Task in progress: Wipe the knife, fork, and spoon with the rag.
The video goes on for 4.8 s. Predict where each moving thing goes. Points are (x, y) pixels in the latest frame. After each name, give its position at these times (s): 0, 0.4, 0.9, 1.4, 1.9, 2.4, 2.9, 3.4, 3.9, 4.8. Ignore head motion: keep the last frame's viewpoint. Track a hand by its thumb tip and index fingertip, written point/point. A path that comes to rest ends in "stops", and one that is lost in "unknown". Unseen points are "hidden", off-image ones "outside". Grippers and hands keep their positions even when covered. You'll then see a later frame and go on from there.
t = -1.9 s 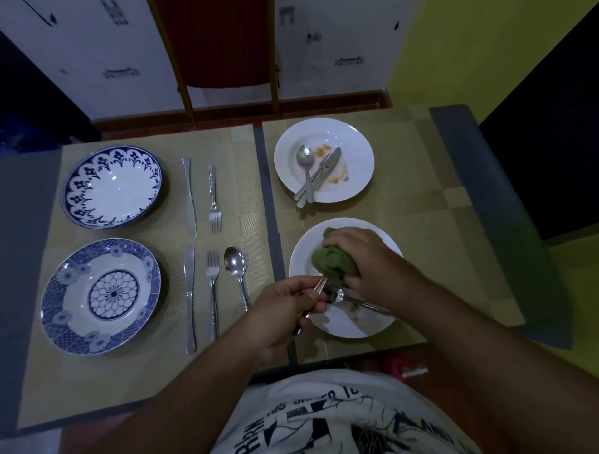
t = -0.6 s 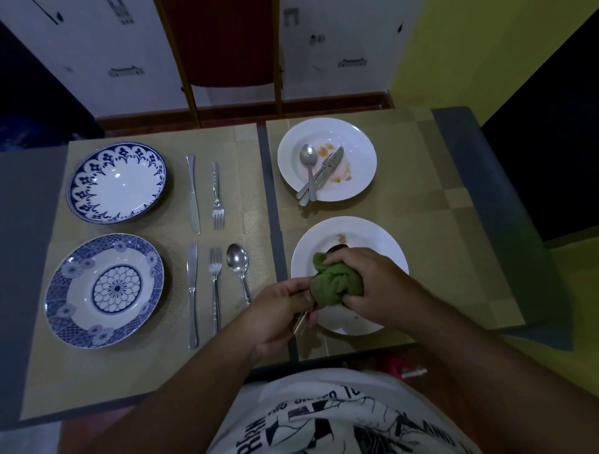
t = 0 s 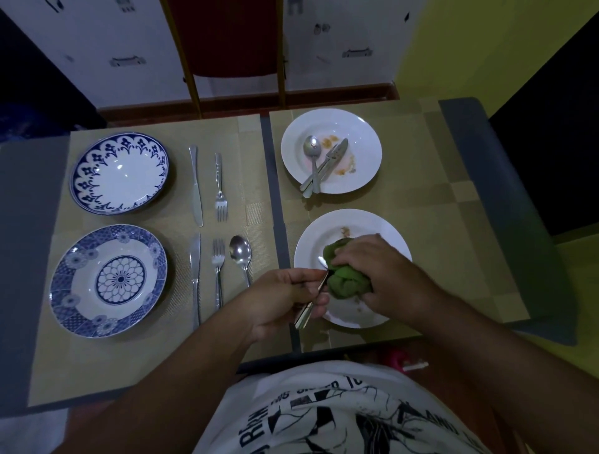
green rag: (346, 277) (358, 264) (353, 268) (362, 270) (349, 267) (313, 245) (272, 187) (273, 188) (290, 200) (402, 257)
metal spoon: (318, 291) (319, 273) (319, 293) (312, 285) (301, 267) (265, 225) (240, 176) stops
left hand: (316, 297)/(328, 281) (316, 291)/(327, 276) (318, 304)/(325, 293) (322, 280)/(327, 283) (304, 268)/(309, 253) (267, 230)/(262, 226) (240, 178)/(238, 174) (227, 163)/(231, 175) (213, 164)/(246, 191) (317, 264)/(337, 280)
right hand: (361, 288)/(334, 263) (364, 275)/(347, 248) (367, 279)/(342, 252) (371, 283)/(351, 252) (357, 280)/(337, 248) (328, 254)/(301, 227) (285, 199)/(262, 169) (283, 201)/(262, 172) (299, 209)/(278, 182) (416, 273)/(392, 238)

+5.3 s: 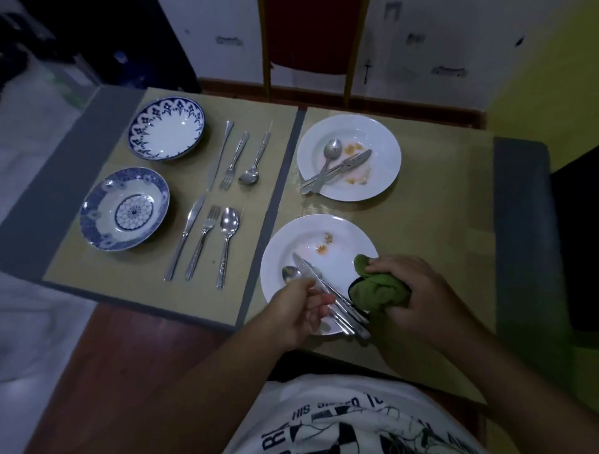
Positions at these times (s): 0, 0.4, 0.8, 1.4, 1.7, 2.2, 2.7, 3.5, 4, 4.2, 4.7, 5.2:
green rag: (377, 290) (381, 286) (381, 278) (322, 268) (305, 281) (308, 266) (317, 265) (336, 245) (310, 276) (311, 278) (345, 269) (343, 267)
metal table knife: (329, 294) (335, 292) (328, 285) (314, 299) (300, 301) (297, 295) (297, 287) (305, 290) (300, 289) (300, 298) (298, 278) (300, 294)
left hand: (316, 283)/(324, 294) (342, 295)/(340, 301) (338, 286)/(336, 297) (313, 301)/(323, 294) (293, 301)/(305, 294) (286, 302)/(297, 294) (289, 306)/(294, 295) (290, 312)/(301, 300) (296, 302)/(300, 292) (295, 310)/(302, 301) (295, 284)/(300, 291) (302, 277)/(302, 272)
right hand: (388, 304)/(367, 269) (395, 302)/(371, 266) (389, 291)/(370, 258) (333, 276)/(319, 253) (310, 301)/(295, 269) (318, 290)/(304, 270) (329, 279)/(313, 253) (352, 273)/(330, 247) (323, 292)/(303, 267) (326, 294)/(301, 271) (361, 273)/(336, 250) (358, 269)/(333, 247)

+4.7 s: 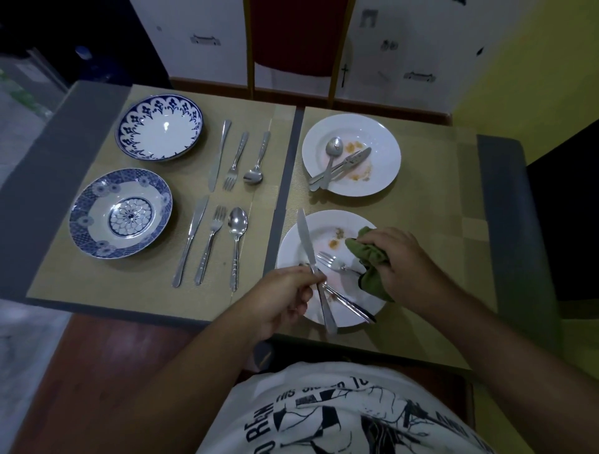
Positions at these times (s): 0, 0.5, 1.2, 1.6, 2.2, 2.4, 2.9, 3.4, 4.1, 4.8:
green rag: (369, 259) (368, 258) (371, 257) (390, 260) (475, 281) (492, 286) (494, 290) (486, 292) (457, 306) (416, 278)
metal table knife: (316, 272) (321, 288) (332, 258) (340, 262) (435, 277) (443, 291) (445, 289) (444, 288) (417, 287) (417, 317)
left hand: (325, 277)/(326, 284) (330, 270)/(328, 265) (322, 246)/(343, 256) (350, 284)/(339, 270) (432, 295)/(435, 288) (443, 302)/(437, 293) (438, 302)/(440, 301) (451, 331)/(451, 295) (421, 327)/(421, 291) (363, 276)/(364, 278)
right hand: (384, 263)/(358, 242) (382, 259)/(358, 239) (383, 259)/(361, 241) (398, 263)/(378, 242) (485, 285)/(468, 259) (502, 290)/(485, 264) (501, 293)/(485, 268) (494, 293)/(478, 269) (473, 313)/(449, 289) (434, 286)/(405, 261)

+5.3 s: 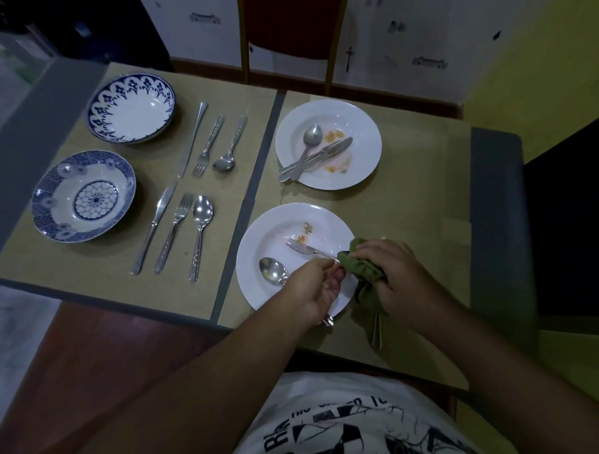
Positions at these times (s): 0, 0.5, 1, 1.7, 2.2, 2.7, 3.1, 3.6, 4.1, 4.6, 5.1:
green rag: (361, 269) (369, 261) (296, 263) (305, 255) (304, 258) (327, 241) (296, 278) (298, 278) (314, 265) (321, 265) (346, 274)
metal fork: (325, 255) (316, 262) (282, 287) (275, 271) (276, 277) (272, 269) (273, 273) (267, 285) (258, 278) (260, 283) (289, 281)
left hand: (337, 264)/(345, 262) (313, 258)/(321, 259) (282, 280)/(299, 281) (277, 280)/(284, 274) (274, 281)/(289, 274) (271, 277)/(284, 267) (280, 282)/(290, 273) (271, 291)/(286, 283) (266, 285)/(273, 277) (264, 286)/(277, 279) (297, 280)/(302, 276)
right hand: (379, 277)/(352, 257) (379, 261)/(354, 239) (310, 278)/(287, 263) (323, 259)/(297, 229) (323, 268)/(297, 239) (333, 261)/(320, 223) (318, 280)/(287, 252) (323, 284)/(291, 266) (341, 275)/(304, 248) (344, 274)/(310, 247) (370, 283)/(338, 255)

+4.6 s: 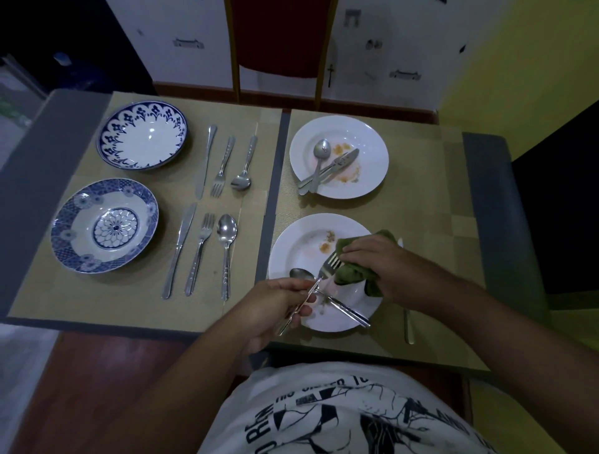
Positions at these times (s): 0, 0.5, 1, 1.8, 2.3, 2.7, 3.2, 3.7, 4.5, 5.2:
green rag: (357, 269) (382, 275) (479, 285) (487, 289) (408, 278) (368, 285) (370, 306) (364, 295) (336, 277) (328, 249)
metal fork: (312, 291) (343, 286) (468, 281) (475, 284) (429, 267) stops
metal spoon: (329, 298) (329, 298) (329, 298) (329, 298) (329, 298) (329, 298) (341, 279) (342, 280) (313, 292) (308, 280)
left hand: (305, 294)/(316, 287) (336, 286)/(341, 281) (435, 283)/(435, 280) (426, 276)/(429, 287) (323, 283)/(341, 297) (325, 294)/(343, 306) (344, 287)/(351, 293) (341, 282)/(344, 294) (302, 293)/(315, 297) (304, 274)/(315, 275)
right hand: (379, 275)/(344, 253) (406, 281)/(373, 258) (505, 296)/(470, 263) (513, 298)/(479, 266) (428, 285)/(398, 261) (396, 291)/(359, 271) (385, 308)/(353, 299) (389, 295)/(352, 281) (354, 284)/(324, 270) (321, 250)/(324, 215)

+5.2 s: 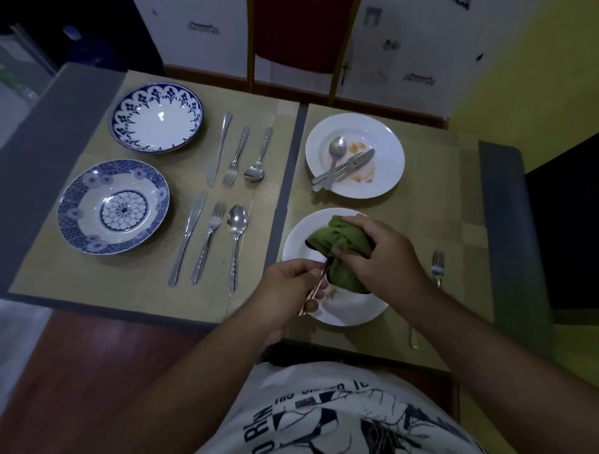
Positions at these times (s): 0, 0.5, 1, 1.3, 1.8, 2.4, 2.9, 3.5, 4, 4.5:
green rag: (343, 248) (337, 255) (365, 240) (359, 261) (355, 290) (356, 291) (362, 279) (357, 285) (390, 270) (466, 302)
metal spoon: (320, 278) (317, 282) (319, 277) (314, 283) (324, 301) (327, 294) (328, 298) (330, 294) (334, 280) (420, 284)
left hand: (316, 272)/(328, 274) (316, 277)/(327, 278) (312, 283)/(322, 280) (315, 290)/(324, 281) (326, 302)/(340, 295) (328, 297)/(336, 290) (332, 301)/(336, 293) (328, 313)/(337, 289) (333, 297)/(337, 278) (415, 294)/(419, 290)
right hand: (337, 249)/(342, 214) (343, 278)/(334, 237) (372, 259)/(364, 222) (371, 278)/(355, 238) (368, 302)/(340, 274) (369, 298)/(344, 275) (378, 291)/(354, 264) (374, 293)/(347, 270) (402, 284)/(384, 253) (467, 317)/(461, 281)

